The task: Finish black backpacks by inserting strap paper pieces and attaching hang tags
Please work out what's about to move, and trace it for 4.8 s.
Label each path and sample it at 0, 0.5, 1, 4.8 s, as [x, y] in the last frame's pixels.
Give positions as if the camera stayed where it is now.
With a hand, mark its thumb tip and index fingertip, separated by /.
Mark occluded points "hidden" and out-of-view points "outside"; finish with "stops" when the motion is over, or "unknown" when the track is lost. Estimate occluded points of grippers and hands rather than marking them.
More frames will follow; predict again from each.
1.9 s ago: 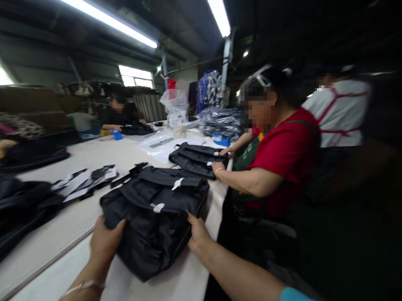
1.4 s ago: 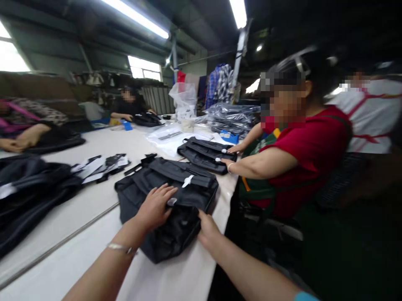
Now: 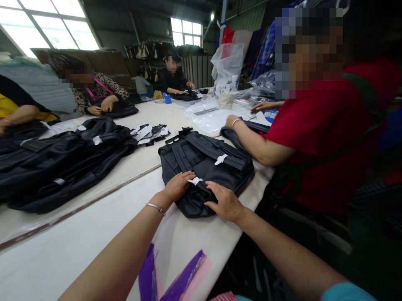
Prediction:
black backpack with white paper pieces: [204, 170] [203, 171] [203, 172] [199, 200]
left hand: [189, 183]/[197, 178] [181, 186]/[193, 174] [182, 188]/[193, 176] outside
right hand: [207, 202]/[204, 189] [208, 212]/[203, 199] [227, 178]/[228, 167] unknown

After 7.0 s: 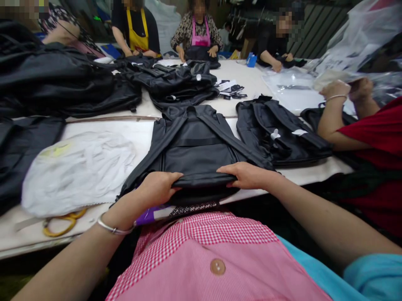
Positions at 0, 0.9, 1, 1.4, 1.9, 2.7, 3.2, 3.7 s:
left hand: [180, 188]/[183, 177] [190, 187]/[191, 172] [189, 184]/[192, 173] [185, 178]/[193, 175] [178, 186]/[190, 175] [187, 188]/[194, 179] [167, 188]/[175, 178] [167, 193]/[176, 181]
right hand: [227, 184]/[217, 174] [211, 175]/[211, 178] [210, 174]/[211, 177] [199, 213]/[187, 206] [179, 204]/[173, 193] [220, 194]/[211, 176] [227, 186]/[214, 178] [190, 187]/[179, 166]

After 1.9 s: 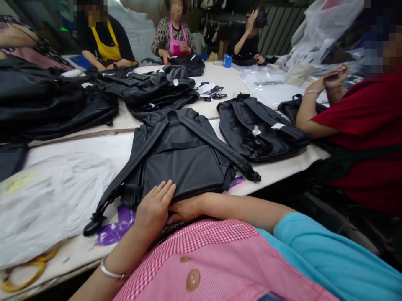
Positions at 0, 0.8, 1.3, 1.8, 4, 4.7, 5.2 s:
black backpack with shoulder straps: [179, 159] [177, 161] [181, 163] [172, 163] [169, 171] [168, 173] [171, 168]
left hand: [164, 202]/[175, 187] [173, 203]/[180, 192] [151, 207]/[159, 194] [151, 213]/[160, 198] [128, 189]/[133, 196] [124, 192]/[125, 201] [142, 176]/[144, 179]
right hand: [166, 222]/[159, 210] [208, 204]/[194, 187] [216, 192]/[201, 186] [176, 201]/[160, 182] [148, 114]/[145, 116] [155, 110]/[149, 114] [155, 114]/[146, 117]

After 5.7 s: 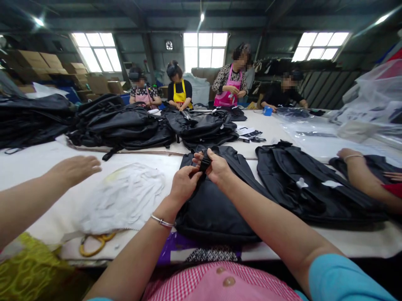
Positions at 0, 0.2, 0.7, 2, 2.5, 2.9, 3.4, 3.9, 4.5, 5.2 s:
black backpack with shoulder straps: [217, 196] [217, 195] [217, 198] [215, 199] [213, 200] [212, 197] [213, 201] [211, 201] [208, 206] [213, 196]
left hand: [201, 173]/[200, 171] [197, 175]/[195, 176] [196, 179]/[195, 181] [194, 170]/[196, 170] [193, 178]/[193, 181] [192, 181]/[191, 185] [191, 173]/[191, 170] [197, 163]/[191, 170] [193, 147]/[186, 157] [192, 195]/[192, 203]
right hand: [208, 150]/[202, 153] [205, 152]/[202, 153] [206, 152]/[202, 153] [198, 149]/[191, 156] [190, 149]/[193, 152] [198, 149]/[196, 153] [197, 152]/[195, 157] [192, 155]/[191, 160] [189, 157]/[187, 158] [208, 138]/[207, 141]

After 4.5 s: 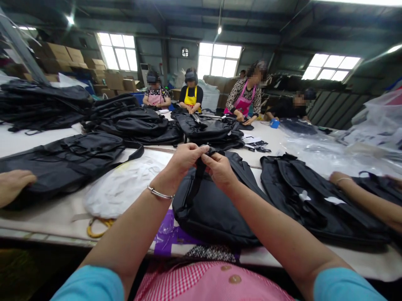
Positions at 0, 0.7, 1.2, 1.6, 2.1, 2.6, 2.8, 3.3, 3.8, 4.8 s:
black backpack with shoulder straps: [217, 201] [219, 194] [221, 190] [220, 195] [226, 192] [226, 193] [230, 193] [248, 201] [233, 197] [231, 194]
left hand: [208, 146]/[200, 154] [199, 191]/[197, 199] [187, 188]/[185, 187] unknown
right hand: [204, 154]/[201, 155] [219, 141]/[219, 143] [240, 164]/[240, 166] [276, 212]/[278, 207] [276, 218]/[277, 212] [276, 221]/[279, 220] [278, 216]/[282, 215] [271, 150]/[275, 157] [265, 200]/[265, 202] [270, 190]/[266, 193]

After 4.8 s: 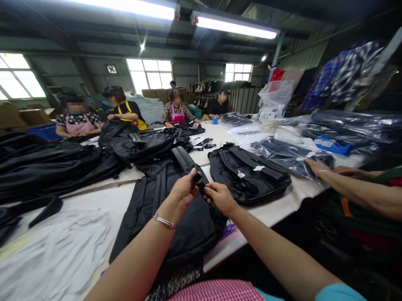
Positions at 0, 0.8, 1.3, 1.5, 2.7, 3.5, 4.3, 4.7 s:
black backpack with shoulder straps: [171, 213] [170, 219] [170, 210] [168, 205] [175, 215] [176, 217] [180, 212] [174, 209]
left hand: [195, 170]/[198, 174] [192, 169]/[195, 173] [195, 169]/[194, 177] [195, 169]/[194, 178] [202, 177]/[201, 185] [198, 176]/[196, 181] [185, 152]/[184, 159] [182, 153]/[182, 160]
right hand: [205, 190]/[204, 194] [204, 189]/[203, 190] [203, 184]/[201, 179] [200, 183]/[198, 180] [197, 168]/[204, 174] [200, 179]/[200, 175] [208, 206]/[205, 202] [210, 208]/[203, 200]

